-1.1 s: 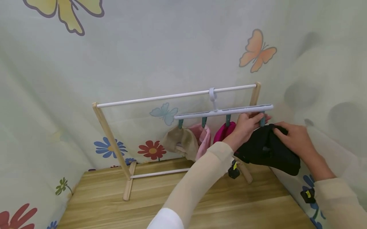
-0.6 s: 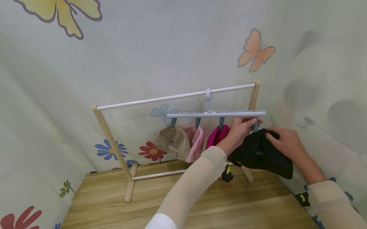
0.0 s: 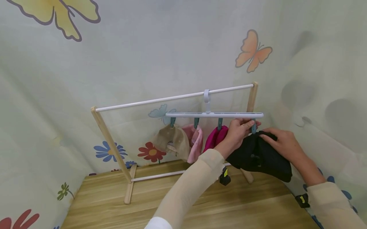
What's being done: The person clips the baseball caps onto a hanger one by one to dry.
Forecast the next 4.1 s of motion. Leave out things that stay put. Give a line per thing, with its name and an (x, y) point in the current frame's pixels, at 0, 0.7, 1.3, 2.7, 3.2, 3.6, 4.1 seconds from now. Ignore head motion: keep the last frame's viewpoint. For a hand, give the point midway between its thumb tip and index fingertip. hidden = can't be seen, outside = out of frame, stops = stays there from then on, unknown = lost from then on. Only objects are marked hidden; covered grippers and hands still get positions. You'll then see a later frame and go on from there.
black baseball cap: (260, 155) (262, 160) (262, 162) (261, 163) (258, 161) stops

